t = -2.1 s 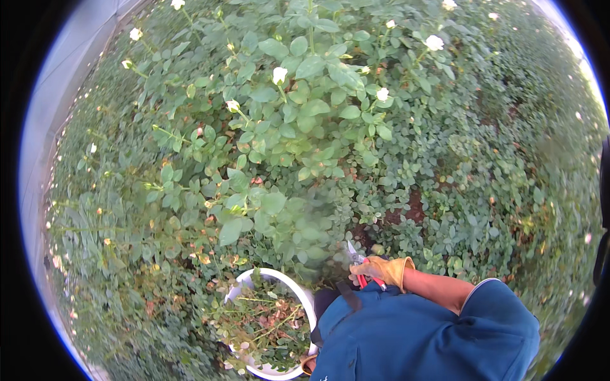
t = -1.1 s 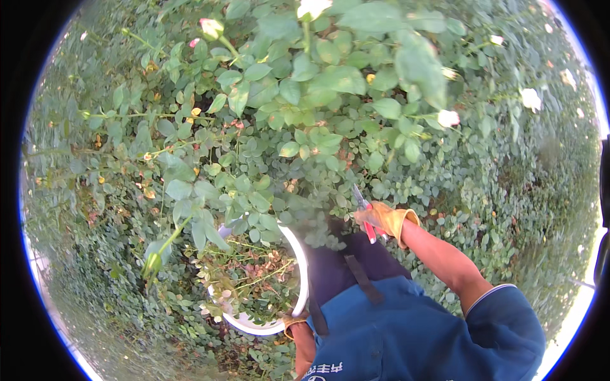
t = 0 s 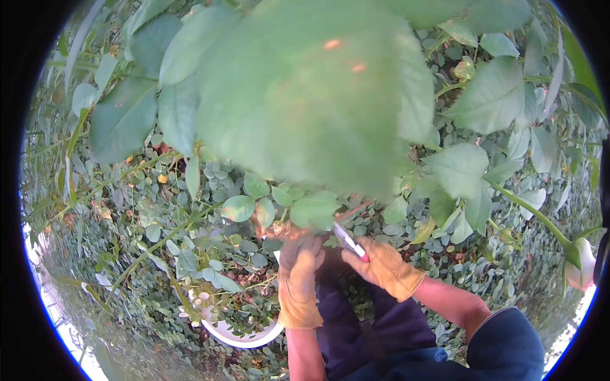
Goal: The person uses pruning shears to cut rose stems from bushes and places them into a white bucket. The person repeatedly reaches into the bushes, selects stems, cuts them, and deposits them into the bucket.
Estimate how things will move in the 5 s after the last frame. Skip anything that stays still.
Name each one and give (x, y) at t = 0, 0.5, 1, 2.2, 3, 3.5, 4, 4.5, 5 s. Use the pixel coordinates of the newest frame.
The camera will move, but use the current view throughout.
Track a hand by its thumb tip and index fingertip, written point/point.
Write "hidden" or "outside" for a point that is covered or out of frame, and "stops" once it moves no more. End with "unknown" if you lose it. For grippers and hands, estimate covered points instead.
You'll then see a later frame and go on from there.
red-handled pruning shears: (353, 246) (364, 300) (357, 253) (329, 137) (350, 193) (304, 174) (342, 173) (338, 161) (337, 164)
dried brown rose sprig: (303, 230) (289, 296) (215, 311) (233, 308) hidden hidden hidden hidden hidden
small leafy sprig: hidden hidden hidden hidden hidden hidden (292, 184) (310, 216) (306, 214)
left hand: (303, 251)/(301, 238) (292, 290)/(299, 285) (234, 302)/(238, 302) (249, 311)/(257, 318) (296, 239)/(289, 223) (270, 155)/(266, 152) (288, 181)/(302, 174) (321, 175)/(337, 172) (327, 180)/(337, 176)
right hand: (346, 258)/(351, 247) (367, 309)/(369, 297) (354, 269)/(359, 257) (306, 137)/(308, 134) (328, 190)/(325, 178) (311, 182)/(317, 178) (329, 173)/(324, 179) (326, 163)/(323, 172) (321, 166)/(321, 179)

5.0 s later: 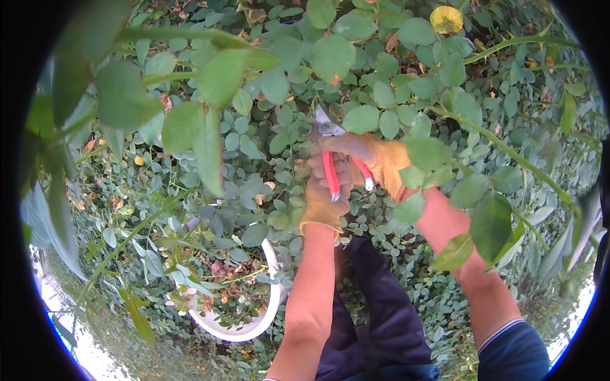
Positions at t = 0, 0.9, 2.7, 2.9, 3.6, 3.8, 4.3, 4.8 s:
red-handled pruning shears: (335, 143) (341, 148) (276, 180) (273, 181) (313, 223) (319, 238) (322, 244) (186, 379)
left hand: (324, 162)/(335, 157) (276, 181)/(258, 175) (264, 239)/(266, 233) (243, 277)/(247, 266) (176, 284)/(176, 259) (235, 218)/(221, 204) (207, 188)/(209, 191) (225, 182)/(228, 180)
right hand: (316, 145)/(316, 160) (326, 152)/(330, 155) (265, 181)/(272, 187) (262, 184)/(264, 189) (297, 228)/(297, 229) (303, 241)/(304, 242) (306, 251)/(310, 252) outside/(197, 374)

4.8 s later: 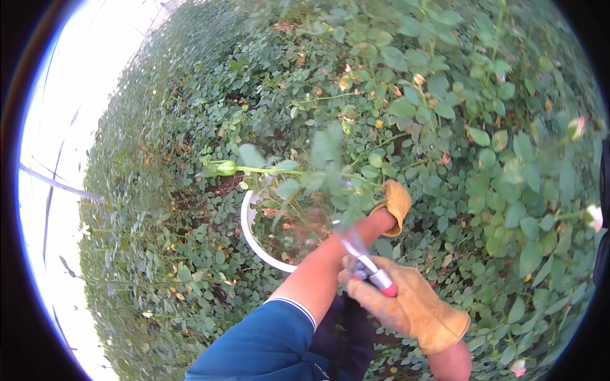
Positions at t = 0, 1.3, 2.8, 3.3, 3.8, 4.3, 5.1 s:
red-handled pruning shears: (368, 264) (404, 297) (411, 276) (432, 270) (427, 275) (423, 286) (451, 255)
left hand: (396, 204)/(396, 204) (399, 215)/(398, 220) (388, 224)/(388, 226) (379, 247)/(377, 232) (373, 234)/(370, 232) (477, 221)/(479, 203) (467, 205)/(465, 193)
right hand: (350, 287)/(355, 265) (393, 297)/(388, 297) (401, 273)/(399, 273) (426, 266)/(429, 268) (422, 274)/(420, 279) (419, 280)/(412, 282) (446, 247)/(438, 250)

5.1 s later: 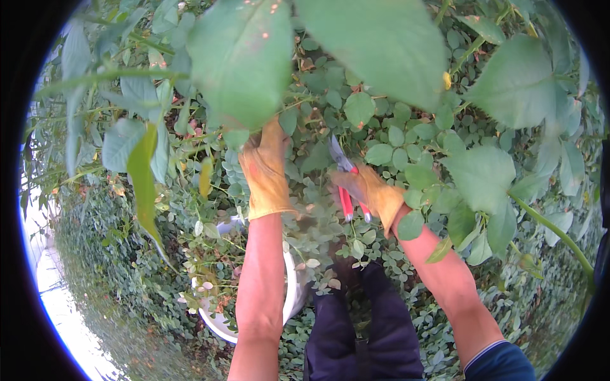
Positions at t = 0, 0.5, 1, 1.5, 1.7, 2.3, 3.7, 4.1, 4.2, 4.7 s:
red-handled pruning shears: (348, 171) (350, 158) (343, 164) (335, 168) (332, 159) hidden (348, 231) (358, 244) (356, 257) (293, 261)
thin leafy rose shoot: (276, 114) (268, 114) (258, 113) (245, 122) (243, 124) hidden (234, 282) (232, 276) (227, 274) hidden
left hand: (283, 126)/(275, 117) (275, 117)/(263, 106) (275, 107)/(273, 99) (274, 114)/(271, 110) (271, 129)/(274, 108) (280, 112)/(272, 102) (255, 295)/(254, 299) (245, 297)/(250, 301) (243, 297)/(249, 303) (271, 265)/(285, 260)
right hand: (331, 174)/(332, 184) (333, 159)/(334, 164) (326, 162)/(325, 168) (326, 147)/(316, 151) (323, 141)/(314, 147) (320, 181)/(313, 191) (335, 237)/(336, 240) (345, 249)/(346, 251) (343, 262)/(344, 265) (279, 266)/(279, 265)

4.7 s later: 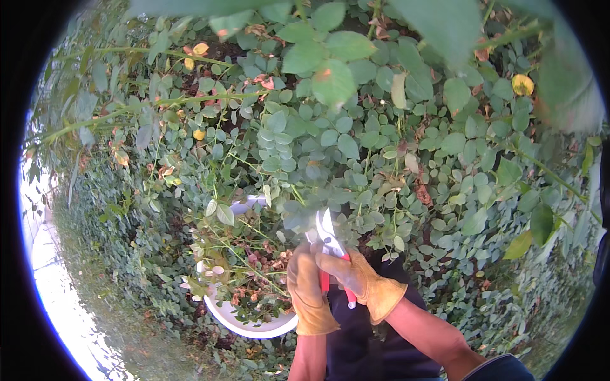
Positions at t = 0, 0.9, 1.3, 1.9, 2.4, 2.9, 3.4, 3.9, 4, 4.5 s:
red-handled pruning shears: (334, 252) (299, 136) (288, 139) (284, 138) (288, 136) (310, 161) (314, 167) (338, 231) (339, 241) (348, 258)
long green rose stem: (152, 105) (178, 151) (180, 156) (192, 174) (194, 177) (219, 263) (246, 268) (270, 283) (266, 282) (258, 277)
left hand: (312, 257)/(324, 251) (219, 112)/(226, 118) (216, 119)/(226, 122) (215, 138)/(225, 140) (217, 140)/(228, 142) (218, 239)/(229, 235) (244, 260)/(248, 254) (285, 251)/(301, 250) (285, 252)/(301, 251) (266, 273)/(276, 280)
right hand: (319, 258)/(314, 256) (278, 145)/(281, 153) (269, 134)/(267, 142) (271, 138)/(268, 147) (275, 134)/(271, 140) (294, 168)/(295, 174) (292, 177)/(297, 168) (319, 241)/(320, 230) (324, 252)/(323, 241) (332, 269)/(329, 258)

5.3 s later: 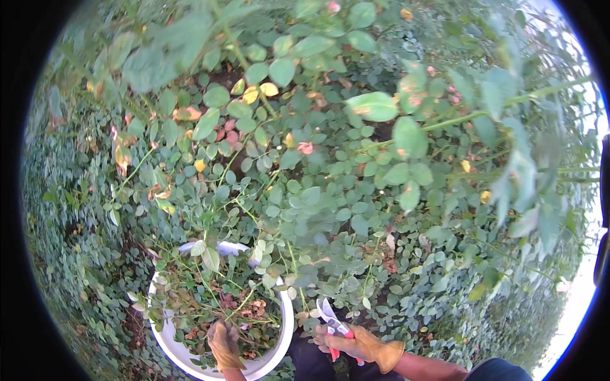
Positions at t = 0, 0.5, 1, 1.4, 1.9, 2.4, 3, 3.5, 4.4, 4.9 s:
red-handled pruning shears: (336, 329) (382, 345) (424, 356) (408, 372) (409, 364) (441, 349) (442, 351) (446, 345) (462, 339) (476, 322)
white bucket: (221, 311) (220, 316) (226, 324) (230, 319) (233, 337) (262, 349) (295, 323) (305, 322) (311, 328) (334, 339)
long green rose stem: (238, 307) (233, 322) (235, 327) (235, 322) (237, 339) (276, 348) (311, 321) (319, 323) (322, 328) (341, 334)
left hand: (219, 325)/(224, 323) (251, 357)/(255, 347) (259, 358)/(259, 345) (270, 352)/(270, 342) (272, 366)/(269, 357) outside (319, 368)/(322, 364) (335, 360)/(335, 357) (333, 367)/(326, 365) outside
right hand: (324, 339)/(316, 331) (372, 356)/(364, 348) (413, 370)/(408, 367) outside (400, 375)/(397, 376) (434, 357)/(429, 358) (436, 357)/(431, 356) (441, 353)/(436, 358) (458, 345)/(453, 350) (475, 325)/(469, 331)

